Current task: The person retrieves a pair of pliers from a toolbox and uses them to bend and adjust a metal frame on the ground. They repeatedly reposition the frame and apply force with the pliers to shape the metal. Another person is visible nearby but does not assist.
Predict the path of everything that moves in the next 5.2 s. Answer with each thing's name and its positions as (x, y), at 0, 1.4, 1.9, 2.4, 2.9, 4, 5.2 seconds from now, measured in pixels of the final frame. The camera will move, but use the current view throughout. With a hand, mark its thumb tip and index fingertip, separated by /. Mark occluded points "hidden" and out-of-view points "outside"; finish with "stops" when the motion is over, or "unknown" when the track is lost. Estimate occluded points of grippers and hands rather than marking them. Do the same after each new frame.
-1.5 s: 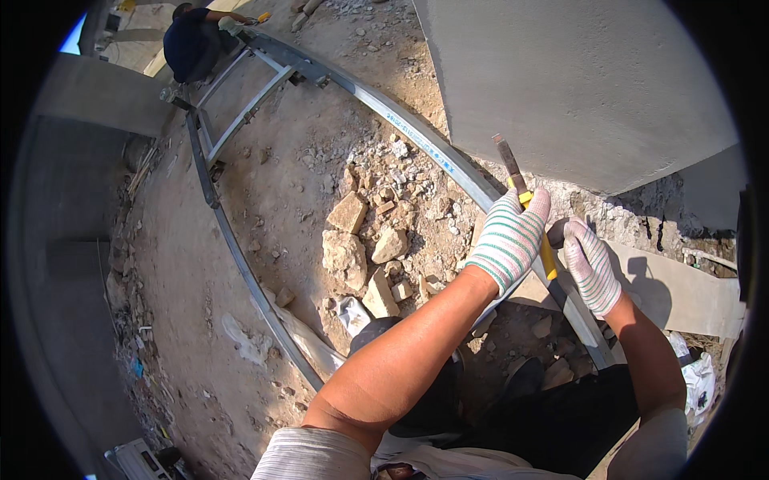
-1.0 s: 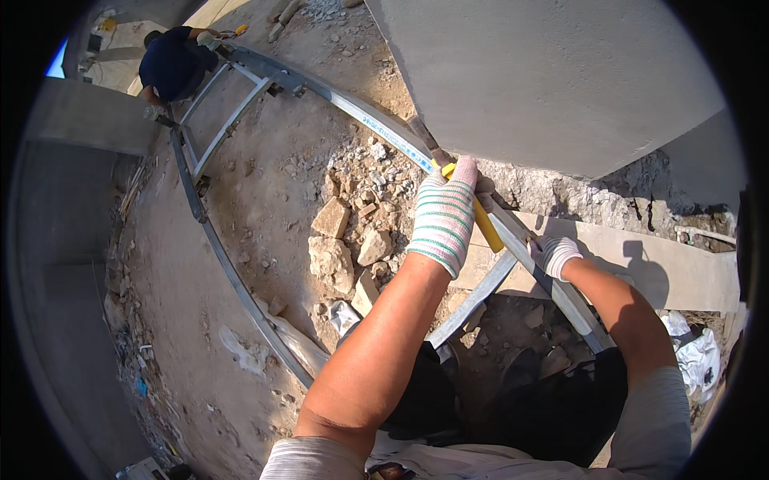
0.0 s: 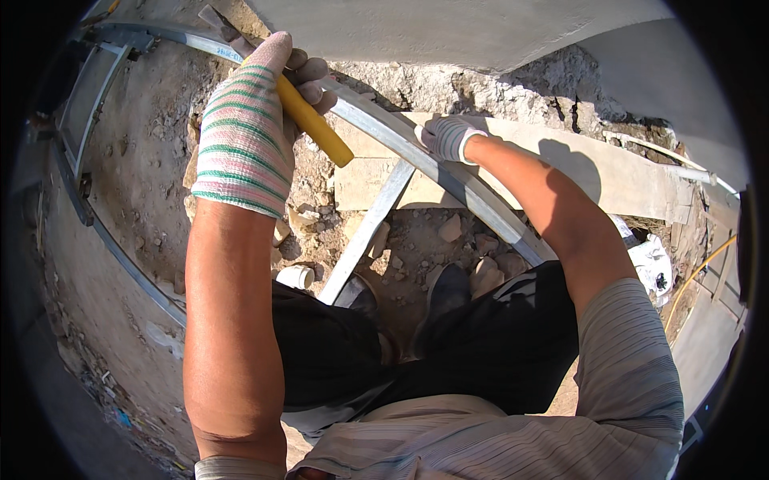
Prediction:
yellow-handled pliers: (281, 86) (279, 99) (173, 133) (207, 252) (228, 132) (361, 146) (365, 146)
long galvanized metal frame: (358, 110) (358, 110) (338, 103) (342, 107) (360, 104) (337, 95) (338, 92)
left hand: (283, 40)/(293, 57) (274, 41)/(289, 58) (176, 98)/(192, 113) (205, 244)/(212, 263) (226, 100)/(231, 116) (351, 99)/(348, 113) (355, 96)/(352, 113)
right hand: (419, 135)/(431, 137) (428, 138)/(446, 141) (472, 216)/(486, 179) (492, 237)/(511, 209) (492, 238)/(511, 212) (472, 179)/(481, 164) (419, 138)/(433, 138)

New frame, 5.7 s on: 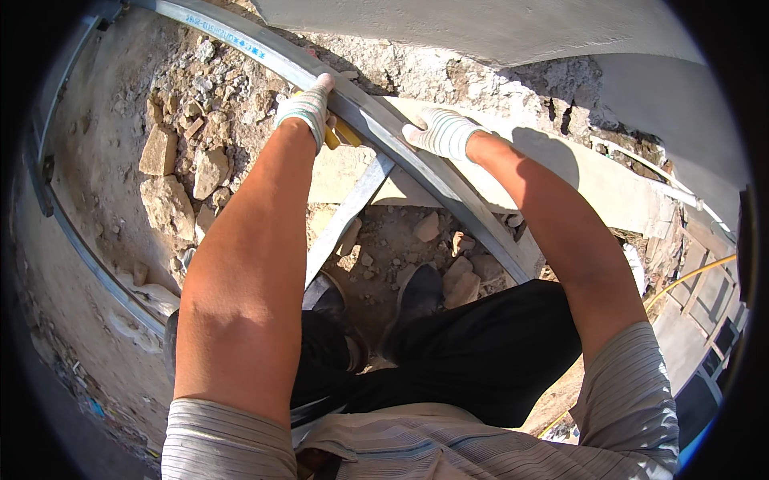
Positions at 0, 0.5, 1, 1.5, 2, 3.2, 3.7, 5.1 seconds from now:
right hand: (404, 126)/(418, 126) (405, 125)/(416, 124) (404, 122)/(417, 126) (403, 120)/(412, 122) (401, 131)/(413, 130) (403, 125)/(397, 103) (403, 129)/(400, 109) (491, 192)/(497, 195)

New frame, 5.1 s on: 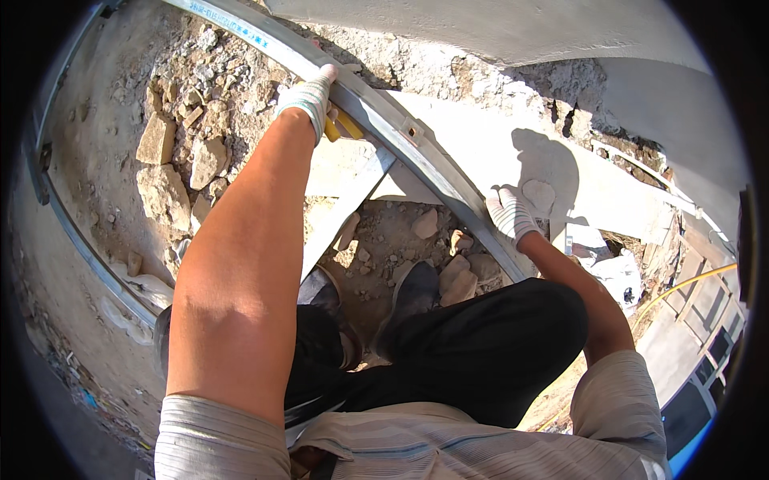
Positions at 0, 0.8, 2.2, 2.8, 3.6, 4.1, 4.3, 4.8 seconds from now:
yellow-handled pliers: (340, 124) (310, 150) (261, 181) (252, 174) (263, 194) (223, 192) (155, 192) (175, 171)
long galvanized metal frame: (310, 64) (315, 77) (285, 86) (287, 96) (309, 109) (297, 109) stops
left hand: (336, 65)/(333, 85) (304, 136)/(315, 151) (283, 179)/(267, 188) (262, 216)/(261, 197) (250, 235)/(249, 220) (220, 276)/(213, 236) (181, 271)/(174, 226) (187, 258)/(183, 228)
right hand: (492, 191)/(497, 194) (497, 213)/(497, 219) (502, 250)/(502, 253) (501, 251)/(502, 254) (496, 230)/(494, 236) (418, 162)/(423, 153) (389, 161)/(396, 149) (393, 158)/(402, 150)

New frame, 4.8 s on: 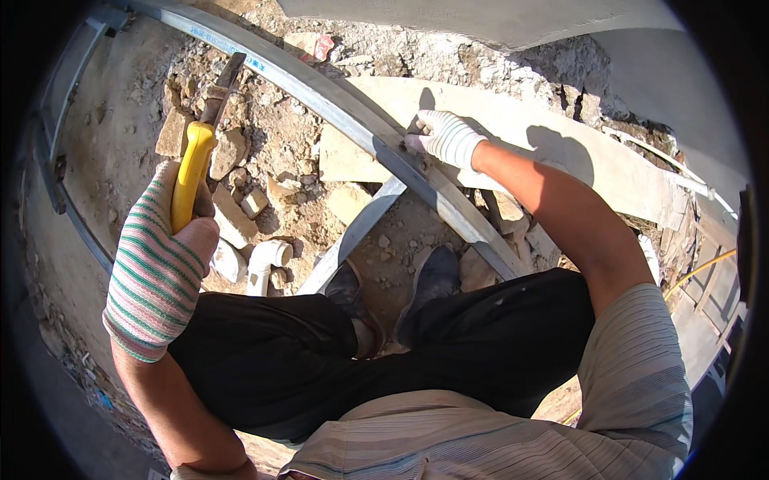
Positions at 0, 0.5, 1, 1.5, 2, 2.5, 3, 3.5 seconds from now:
yellow-handled pliers: (201, 138) (209, 135) (214, 129) stops
left hand: (208, 219)/(205, 194) (220, 219)/(216, 185) (221, 211)/(219, 185) (218, 209)/(215, 180) (223, 210)/(215, 172) (218, 212)/(212, 175) (219, 212)/(213, 182) (219, 213)/(214, 184)

